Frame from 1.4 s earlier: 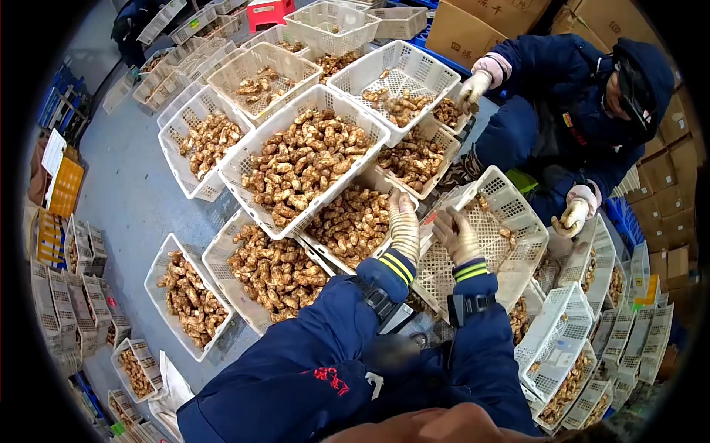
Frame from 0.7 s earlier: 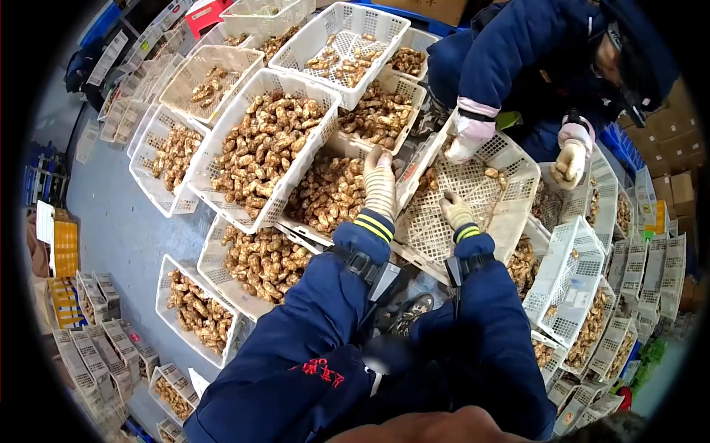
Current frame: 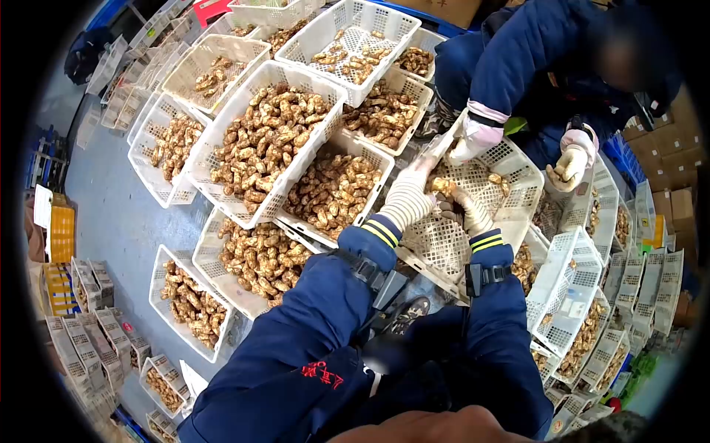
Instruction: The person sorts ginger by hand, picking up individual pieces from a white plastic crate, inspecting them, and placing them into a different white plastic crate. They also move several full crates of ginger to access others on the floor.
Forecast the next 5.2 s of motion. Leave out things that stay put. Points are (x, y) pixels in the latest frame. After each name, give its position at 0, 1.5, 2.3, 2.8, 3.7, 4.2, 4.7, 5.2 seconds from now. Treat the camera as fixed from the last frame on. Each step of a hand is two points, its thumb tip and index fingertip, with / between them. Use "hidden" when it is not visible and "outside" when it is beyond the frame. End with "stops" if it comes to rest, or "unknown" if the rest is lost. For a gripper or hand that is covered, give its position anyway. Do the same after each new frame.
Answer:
short knobby ginger piece: (443, 186) (435, 175) (450, 173) (465, 189) (463, 192) (474, 197) (503, 260) (510, 331)
left hand: (430, 191)/(431, 157) (444, 184)/(447, 176) (457, 186)/(467, 193) (466, 205)/(454, 175) (460, 203)/(460, 180) (467, 205)/(461, 186) (498, 278)/(497, 263) (495, 348)/(502, 326)
right hand: (459, 190)/(447, 185) (480, 194)/(451, 185) (480, 189)/(468, 170) (485, 201)/(480, 185) (479, 204)/(478, 186) (481, 205)/(477, 191) (504, 283)/(514, 258) (501, 363)/(531, 341)

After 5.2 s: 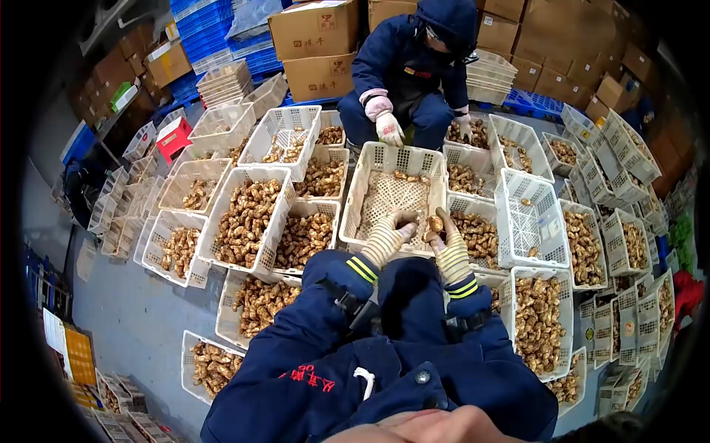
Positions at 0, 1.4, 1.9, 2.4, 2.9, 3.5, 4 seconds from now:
white plastic crate full of ginger: (212, 368) (212, 368) (212, 368) (229, 359) (241, 356) (244, 356) (290, 364)
left hand: (414, 225)/(414, 216) (380, 219)/(380, 214) (290, 222)/(290, 216) (228, 376)/(223, 375) (271, 366)/(277, 365) (268, 370)/(271, 367) (313, 373)/(318, 370)
right hand: (431, 235)/(440, 211) (476, 281)/(482, 273) (438, 236)/(440, 229) (281, 236)/(274, 237) (286, 280)/(285, 283) (280, 292)/(282, 296) (304, 334)/(307, 325)

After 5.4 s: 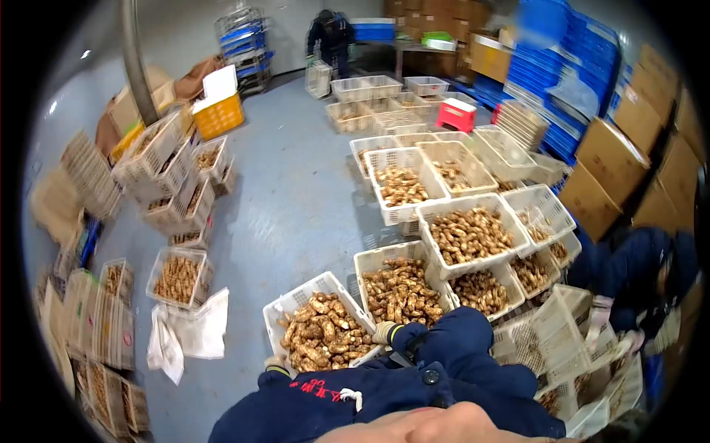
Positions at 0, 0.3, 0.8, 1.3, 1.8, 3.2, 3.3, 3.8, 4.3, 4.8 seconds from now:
white plastic crate full of ginger: (322, 328) (326, 324) (496, 283) (529, 320) (527, 351) (512, 356) (513, 354) stops
left hand: (285, 360)/(284, 356) (270, 335)/(270, 339) (402, 246)/(398, 246) (514, 251)/(505, 249) (515, 308)/(514, 305) (459, 346)/(459, 349) (458, 342)/(458, 345) (460, 300)/(464, 302) (482, 344)/(489, 348) (496, 354)/(503, 353)
right hand: (372, 339)/(377, 336) (386, 342)/(389, 337) (496, 352)/(501, 341) (513, 392)/(518, 390) (495, 408)/(498, 414) (504, 413)/(512, 417) (513, 404)/(524, 404) (515, 378)/(516, 378) (507, 371)/(501, 358) (487, 373)/(502, 373)

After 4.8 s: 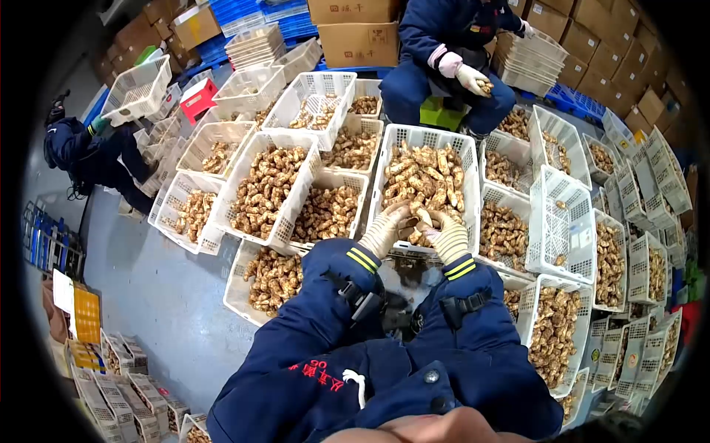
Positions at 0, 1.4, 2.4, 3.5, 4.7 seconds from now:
left hand: (404, 208)/(410, 201) (411, 210)/(405, 205) (414, 211)/(401, 204) (399, 198)/(393, 192) (399, 194)/(405, 190)
right hand: (418, 225)/(428, 213) (424, 210)/(438, 204) (430, 203)/(440, 187) (444, 192)/(436, 201) (436, 199)/(428, 197)

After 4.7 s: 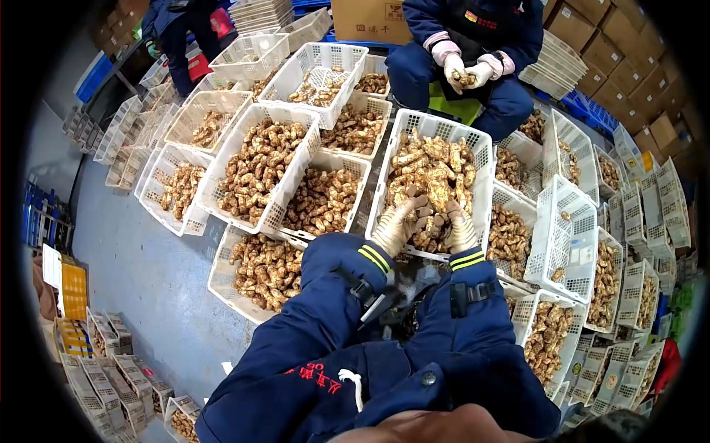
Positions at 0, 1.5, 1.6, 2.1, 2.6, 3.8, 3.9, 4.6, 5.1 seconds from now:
thick ginger piece: (438, 196) (430, 189) (409, 203) (394, 210) (359, 212) hidden hidden hidden hidden
slender ginger piece: hidden (408, 201) (399, 188) (409, 196) (349, 197) hidden hidden hidden hidden
stubby mottled ginger piece: hidden hidden hidden hidden (431, 203) (413, 221) (411, 222) (397, 221) (387, 218)
left hand: (412, 199)/(418, 193) (382, 188)/(402, 188) (377, 189)/(402, 188) (382, 186)/(410, 182) (337, 191)/(367, 191) (371, 204)/(405, 200) (369, 203)/(403, 199) (369, 204)/(402, 200) (356, 202)/(390, 196)
right hand: (452, 207)/(441, 202) (432, 214)/(439, 197) (410, 223)/(426, 196) (425, 215)/(431, 191) (449, 206)/(430, 197) (405, 236)/(421, 209) (403, 237)/(418, 210) (393, 238)/(409, 217) (446, 208)/(447, 198)

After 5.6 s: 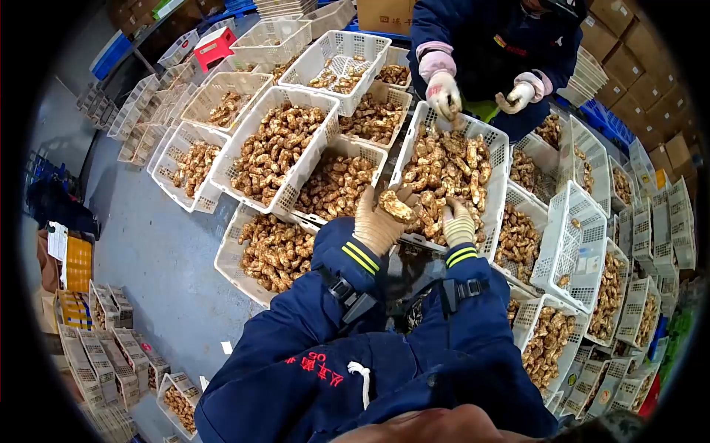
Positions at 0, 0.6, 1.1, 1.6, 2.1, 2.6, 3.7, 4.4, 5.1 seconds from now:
stubby mottled ginger piece: (396, 206) (390, 219) (389, 214) (279, 240) hidden hidden hidden hidden hidden
pale curved ginger piece: hidden (446, 183) (406, 203) (290, 231) hidden hidden hidden hidden hidden
long pale ginger piece: hidden hidden hidden (421, 201) (428, 191) (366, 187) hidden hidden hidden
brown ginger piece: hidden hidden hidden hidden hidden hidden (426, 210) (403, 208) (398, 198)
left hand: (370, 188)/(399, 187) (381, 191)/(391, 194) (373, 185)/(401, 183) (268, 220)/(281, 217) (357, 185)/(362, 183) (350, 180)/(360, 177) (359, 180)/(360, 173) (390, 194)/(397, 196) (396, 196)/(389, 187)
right hand: (446, 207)/(450, 198) (445, 182)/(448, 177) (426, 203)/(432, 192) (428, 209)/(430, 201) (446, 193)/(433, 189) (444, 218)/(448, 211) (423, 214)/(429, 200) (417, 200)/(413, 191) (432, 207)/(440, 195)

